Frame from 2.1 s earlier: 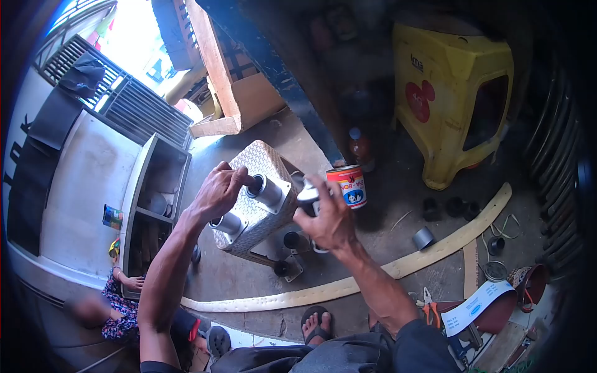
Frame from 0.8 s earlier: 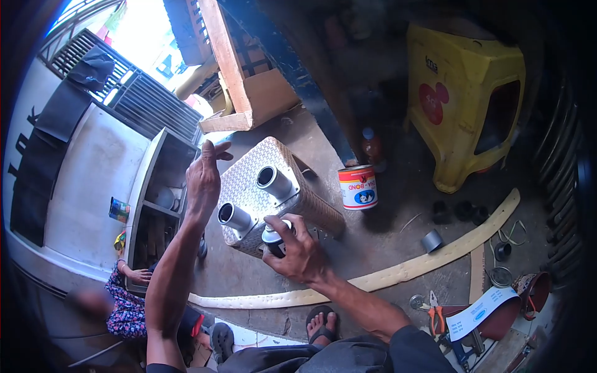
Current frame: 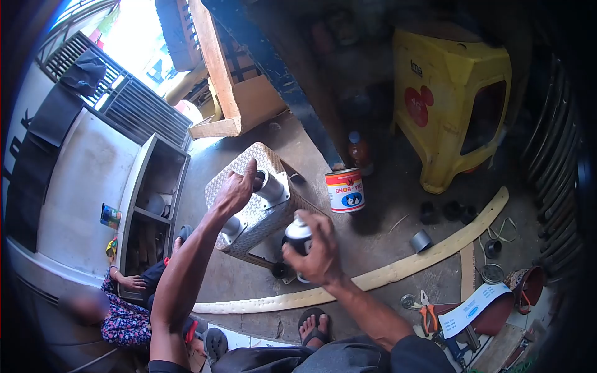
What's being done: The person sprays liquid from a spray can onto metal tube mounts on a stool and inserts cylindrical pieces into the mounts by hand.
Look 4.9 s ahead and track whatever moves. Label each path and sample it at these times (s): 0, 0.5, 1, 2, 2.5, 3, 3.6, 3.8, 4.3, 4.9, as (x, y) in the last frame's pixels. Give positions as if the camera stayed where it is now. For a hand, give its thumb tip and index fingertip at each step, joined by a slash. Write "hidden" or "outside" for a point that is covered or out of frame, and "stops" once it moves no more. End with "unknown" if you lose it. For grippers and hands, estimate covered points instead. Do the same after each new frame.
black spray can with white top: (299, 245) (314, 199) (276, 265) (297, 242) (340, 218) (266, 254) (333, 225) (331, 223) (271, 253) (331, 219)
silver tube mount with square base: (270, 187) (265, 186) (267, 187) (258, 195) (265, 195) (261, 194) (267, 196) (268, 195) (266, 194) (268, 189)
left hand: (251, 158)/(257, 184) (200, 147)/(223, 161) (250, 163)/(254, 181) (243, 168)/(242, 184) (261, 164)/(248, 195) (224, 148)/(230, 166) (267, 171)/(250, 197) (253, 154)/(254, 189) (211, 145)/(225, 164) (264, 177)/(258, 193)
right hand: (288, 247)/(301, 212) (303, 192)/(320, 158) (268, 275)/(268, 243) (286, 237)/(294, 205) (328, 210)/(352, 177) (259, 266)/(258, 233) (322, 217)/(349, 186) (319, 214)/(348, 185) (260, 264)/(267, 233) (318, 211)/(347, 184)

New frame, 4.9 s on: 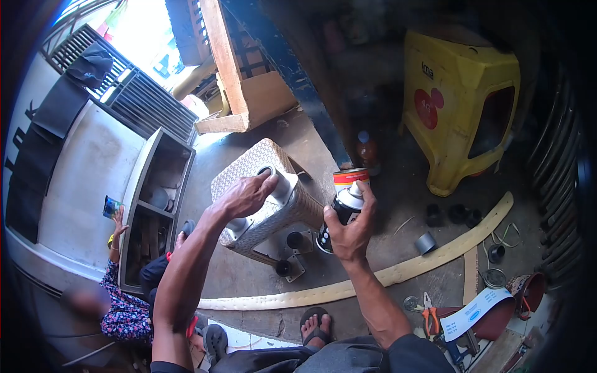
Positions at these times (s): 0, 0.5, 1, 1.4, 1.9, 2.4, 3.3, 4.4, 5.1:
black spray can with white top: (340, 217) (319, 206) (307, 214) (335, 226) (288, 253) (298, 232) (308, 246) (306, 245) (325, 233)
left hand: (274, 173)/(266, 189) (252, 166)/(256, 178) (236, 156)/(243, 168) (268, 164)/(271, 185) (256, 158)/(260, 177) (234, 153)/(243, 166) (257, 159)/(257, 177) (266, 158)/(258, 182) (263, 168)/(252, 185)
right hand: (327, 209)/(357, 183) (307, 200)/(328, 168) (292, 211)/(311, 179) (324, 217)/(350, 187) (283, 262)/(283, 232) (286, 238)/(296, 203) (299, 244)/(308, 213) (299, 242)/(304, 207) (311, 229)/(324, 189)

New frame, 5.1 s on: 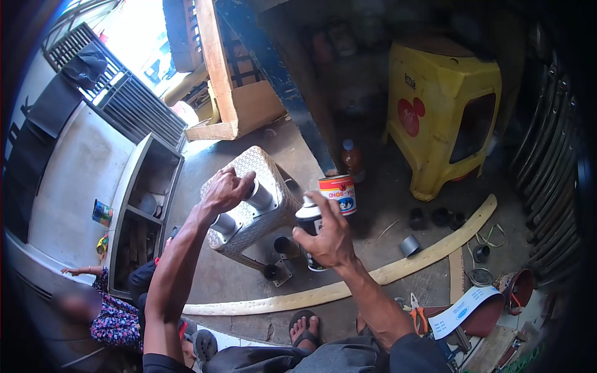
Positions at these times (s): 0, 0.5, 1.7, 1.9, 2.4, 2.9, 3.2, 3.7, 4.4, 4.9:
black spray can with white top: (312, 233) (319, 232) (305, 236) (314, 228) (310, 239) (327, 237) (327, 245) (356, 272) (361, 280) (370, 268)
silver tube mount with square base: (259, 196) (261, 196) (261, 201) (261, 199) (263, 198) (254, 190) (238, 177) (223, 172) stops
silver tube mount with square base: (223, 225) (223, 225) (223, 225) (223, 225) (223, 225) (223, 225) (223, 225) (223, 225) (219, 223) (209, 202)
left hand: (253, 173)/(242, 190) (258, 185)/(249, 193) (256, 184)/(247, 199) (253, 184)/(252, 200) (257, 187)/(250, 200) (244, 176)/(240, 191) (232, 156)/(226, 174) (205, 163)/(216, 181) (221, 201)/(214, 218) (200, 221)/(212, 216)
right hand: (298, 230)/(310, 192) (307, 226)/(323, 191) (291, 232)/(300, 196) (301, 222)/(317, 188) (295, 236)/(301, 201) (313, 232)/(332, 198) (316, 240)/(335, 207) (345, 262)/(365, 232) (346, 275)/(364, 245) (361, 259)/(381, 235)

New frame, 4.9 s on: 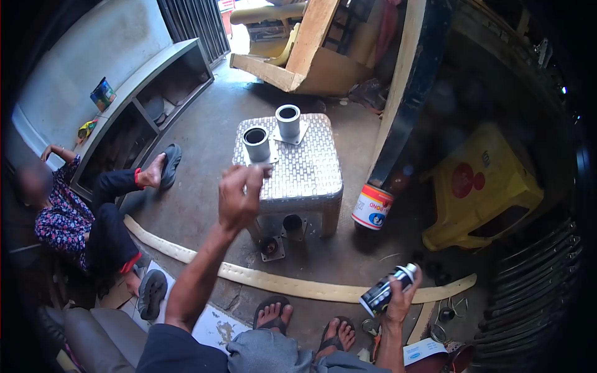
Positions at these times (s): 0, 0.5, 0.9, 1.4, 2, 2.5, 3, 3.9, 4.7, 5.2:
black spray can with white top: (387, 291) (422, 284) (382, 296) (411, 287) (405, 291) (412, 284) (434, 283) (400, 298) (437, 282) (463, 287)
dark grey tube mount with square base: (294, 227) (294, 226) (294, 228) (320, 234) (330, 168) stops
left hand: (259, 169)/(269, 169) (300, 236)/(295, 231) (297, 234)/(292, 230) (314, 250)/(315, 240) (335, 176)/(332, 166) (318, 223)/(319, 202) (296, 307)/(296, 301) (305, 309)/(298, 309) (301, 314)/(294, 320) (303, 317)/(295, 329)
right hand: (389, 281)/(405, 266) (431, 272)/(446, 264) (382, 291)/(399, 266) (427, 277)/(446, 255) (405, 296)/(422, 258) (430, 279)/(446, 246) (446, 275)/(448, 253) (405, 293)/(424, 253) (450, 275)/(470, 252) (477, 277)/(490, 263)

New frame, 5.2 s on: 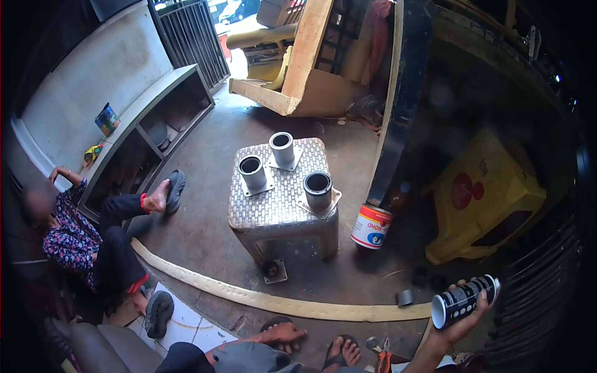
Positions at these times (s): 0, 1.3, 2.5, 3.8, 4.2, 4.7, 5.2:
black spray can with white top: (464, 301) (403, 315) (358, 289) (339, 291) stops
red and white glue tin: (371, 227) (371, 227) (371, 227) (387, 221) (386, 218) (377, 222) (379, 222)
left hand: (307, 336)/(299, 348) (304, 331)/(301, 337) stops
right hand: (473, 293)/(490, 276) (393, 319)/(415, 276) (344, 291)/(365, 258) (378, 214)/(409, 211) (374, 213)/(411, 206) (365, 222)/(402, 212) (367, 222)/(404, 211)

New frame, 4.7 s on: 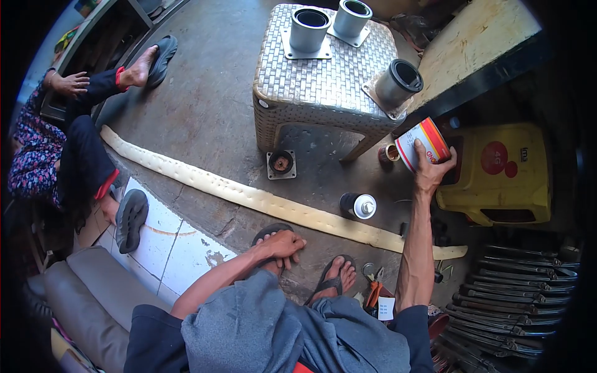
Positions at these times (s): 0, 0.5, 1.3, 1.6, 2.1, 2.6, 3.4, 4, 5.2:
red and white glue tin: (423, 145) (425, 146) (442, 148) (444, 148) (444, 148) (443, 147) (445, 148) (446, 148) (433, 150)
right hand: (418, 141)/(450, 148) (420, 142)/(454, 149) (436, 144)/(473, 152) (439, 145)/(475, 152) unknown

